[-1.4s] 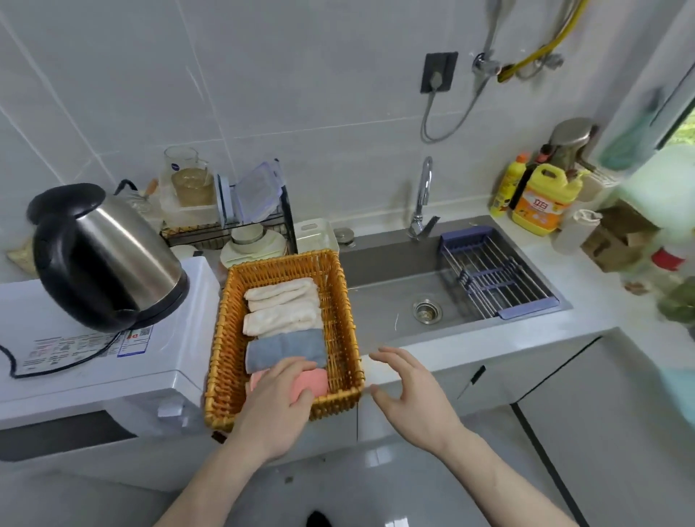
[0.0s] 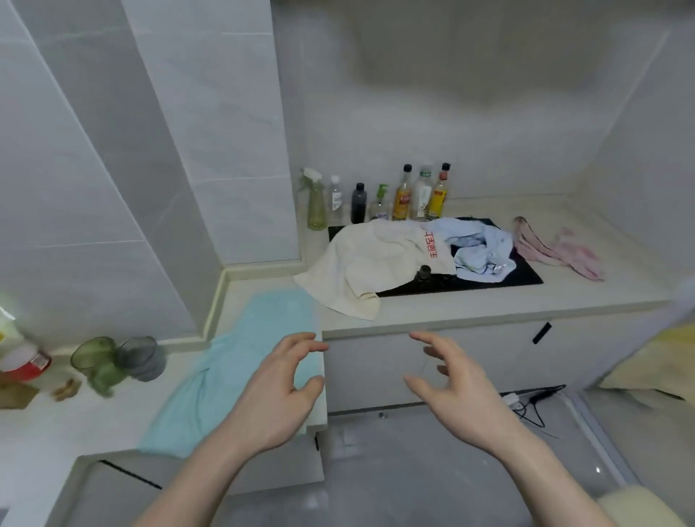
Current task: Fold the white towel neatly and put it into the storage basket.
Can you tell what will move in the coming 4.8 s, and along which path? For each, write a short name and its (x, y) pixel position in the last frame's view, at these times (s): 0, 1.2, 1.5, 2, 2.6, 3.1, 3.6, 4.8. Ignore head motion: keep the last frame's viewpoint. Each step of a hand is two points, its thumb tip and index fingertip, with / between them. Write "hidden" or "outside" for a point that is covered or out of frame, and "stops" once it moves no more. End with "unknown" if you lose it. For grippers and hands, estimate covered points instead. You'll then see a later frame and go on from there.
white towel with red printed stripe: (371, 259) (371, 259) (371, 259) (370, 260) (405, 234) (429, 202) (442, 174) (465, 192)
left hand: (317, 376)/(330, 346) (410, 298)/(406, 288) (384, 306)/(377, 305) (370, 324)/(370, 315) (397, 203)/(402, 197) (456, 94)/(473, 96) (492, 21)/(515, 27) (496, 68)/(483, 83)
right hand: (407, 375)/(409, 334) (514, 271)/(509, 254) (493, 263)/(488, 247) (476, 273)/(469, 259) (479, 266)/(472, 251) (483, 167)/(482, 153) (493, 77)/(489, 84) (540, 85)/(534, 93)

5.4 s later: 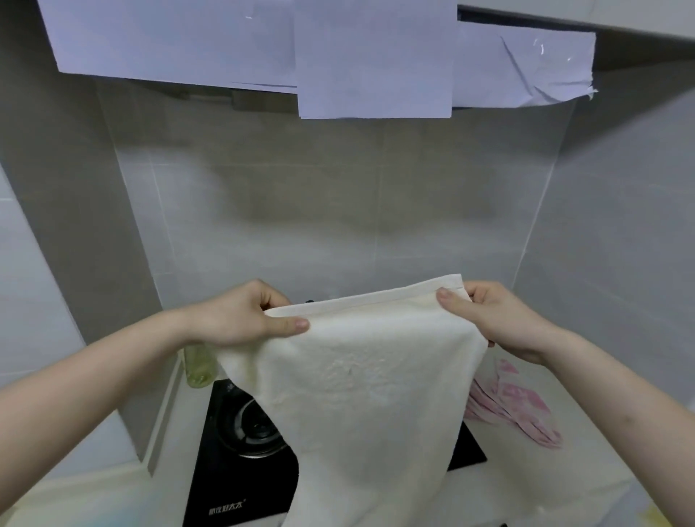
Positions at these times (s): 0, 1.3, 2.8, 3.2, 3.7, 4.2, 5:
white towel with red printed stripe: (367, 407) (487, 392) (538, 254) (579, 354) (562, 485) (524, 454) (488, 439)
left hand: (310, 322)/(278, 337) (431, 315)/(423, 334) (563, 156)/(563, 172) (612, 325)/(593, 344) (536, 488)/(529, 498) (480, 422)/(477, 434) (441, 393)/(443, 399)
right hand: (436, 290)/(430, 315) (563, 289)/(553, 296) outside/(686, 156) outside (644, 445)/(647, 453) (561, 403)/(582, 406) (516, 389)/(517, 395)

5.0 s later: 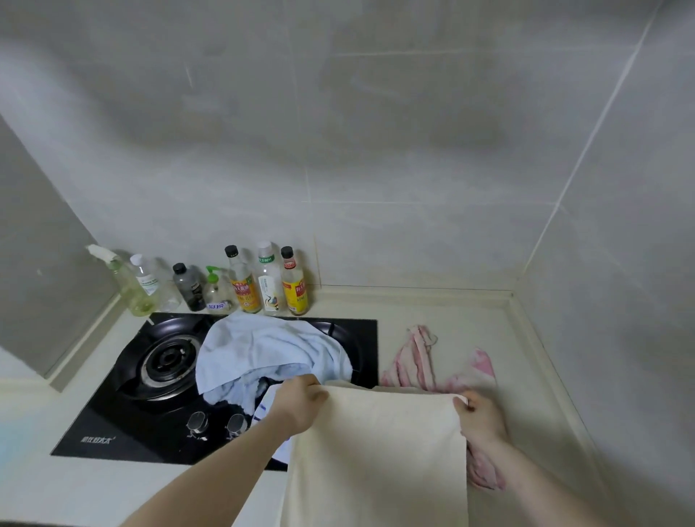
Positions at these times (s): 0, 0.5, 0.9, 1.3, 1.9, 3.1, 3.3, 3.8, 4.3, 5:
white towel with red printed stripe: (378, 459) (377, 450) (373, 452) (373, 451) (376, 450) (394, 484) (391, 481) (391, 488) (391, 493) (388, 495)
left hand: (321, 392)/(316, 401) (320, 376)/(314, 385) (322, 390)/(324, 367) (330, 393)/(334, 377) (321, 394)/(333, 390) (307, 458)/(322, 451) (306, 492)/(320, 483) outside/(320, 522) outside outside/(394, 516)
right hand: (457, 403)/(454, 411) (449, 392)/(446, 395) (432, 402)/(426, 390) (420, 402)/(423, 375) (411, 401)/(408, 382) (463, 452)/(451, 445) (471, 491)/(452, 488) outside outside (459, 523)/(451, 519)

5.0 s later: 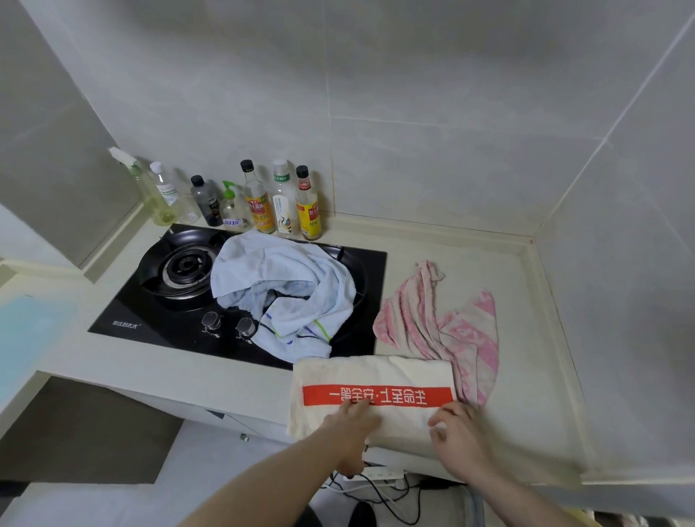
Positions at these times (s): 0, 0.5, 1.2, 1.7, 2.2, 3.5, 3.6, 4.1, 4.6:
left hand: (349, 456)/(377, 415) (345, 450)/(371, 406) (352, 459)/(383, 419) (349, 460)/(381, 420) (349, 451)/(371, 408) (324, 435)/(332, 396) (330, 437)/(348, 396) (335, 452)/(356, 403) (353, 400)/(357, 362)
right hand: (434, 428)/(428, 424) (431, 438)/(422, 419) (432, 431)/(430, 415) (433, 397)/(441, 399) (451, 412)/(448, 401) (361, 416)/(358, 406) (378, 420)/(372, 410) (380, 431)/(381, 393) (395, 425)/(384, 405)

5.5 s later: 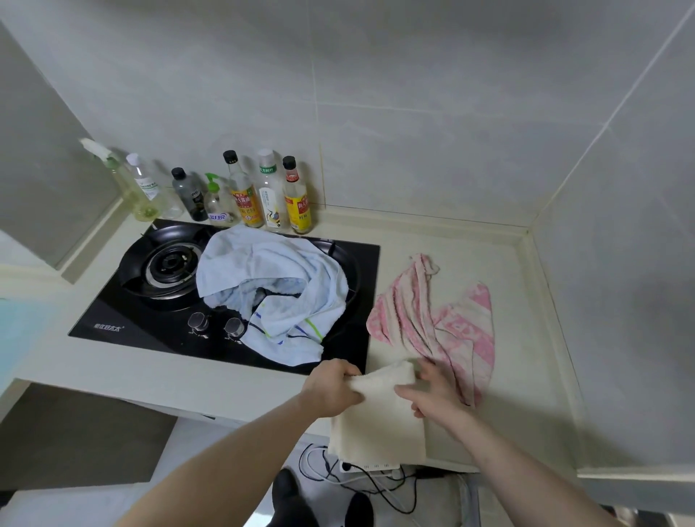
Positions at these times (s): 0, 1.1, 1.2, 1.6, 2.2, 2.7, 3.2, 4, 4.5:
white towel with red printed stripe: (380, 415) (389, 395) (388, 396) (385, 399) (384, 400) (380, 404) (293, 406) outside outside
left hand: (362, 398)/(361, 385) (342, 408)/(363, 396) (344, 410)/(364, 395) (360, 410)/(359, 395) (353, 400)/(350, 396) (351, 409)/(338, 403) (252, 417)/(240, 422) outside outside
right hand: (397, 389)/(409, 368) (422, 417)/(418, 403) (421, 418)/(418, 407) (409, 417)/(412, 419) (407, 422)/(420, 405) (404, 423)/(416, 402) (323, 417)/(336, 390) outside outside

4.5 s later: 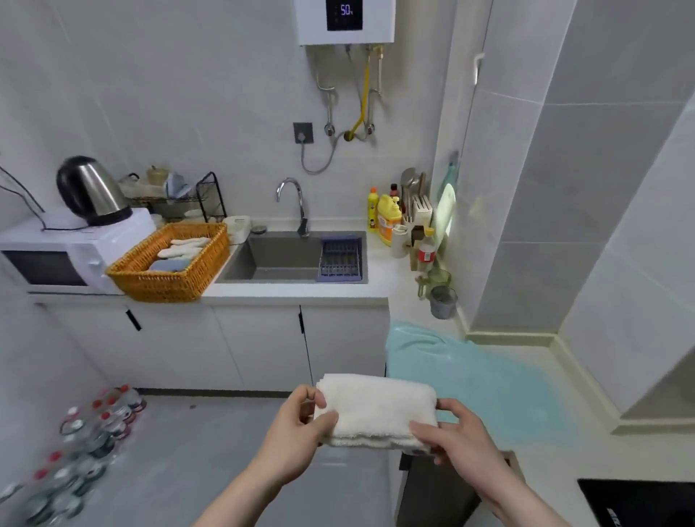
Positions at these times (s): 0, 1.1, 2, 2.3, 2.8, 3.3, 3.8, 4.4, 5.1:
white towel with red printed stripe: (376, 411) (150, 275) (154, 237) (154, 242) (151, 256) (148, 258) (148, 255) (144, 243) hidden
left hand: (333, 420)/(321, 413) (123, 291)/(114, 292) (134, 243)/(126, 242) (138, 245)/(132, 235) (139, 257)/(141, 253) (139, 258)/(145, 255) (143, 252)/(153, 249) (159, 233)/(168, 227) (228, 264)/(239, 257)
right hand: (409, 429)/(422, 410) (179, 280)/(194, 276) (171, 238)/(185, 235) (167, 244)/(184, 243) (163, 258)/(181, 258) (162, 264)/(176, 265) (160, 260)/(182, 256) (170, 243)/(189, 235) (237, 277)/(258, 267)

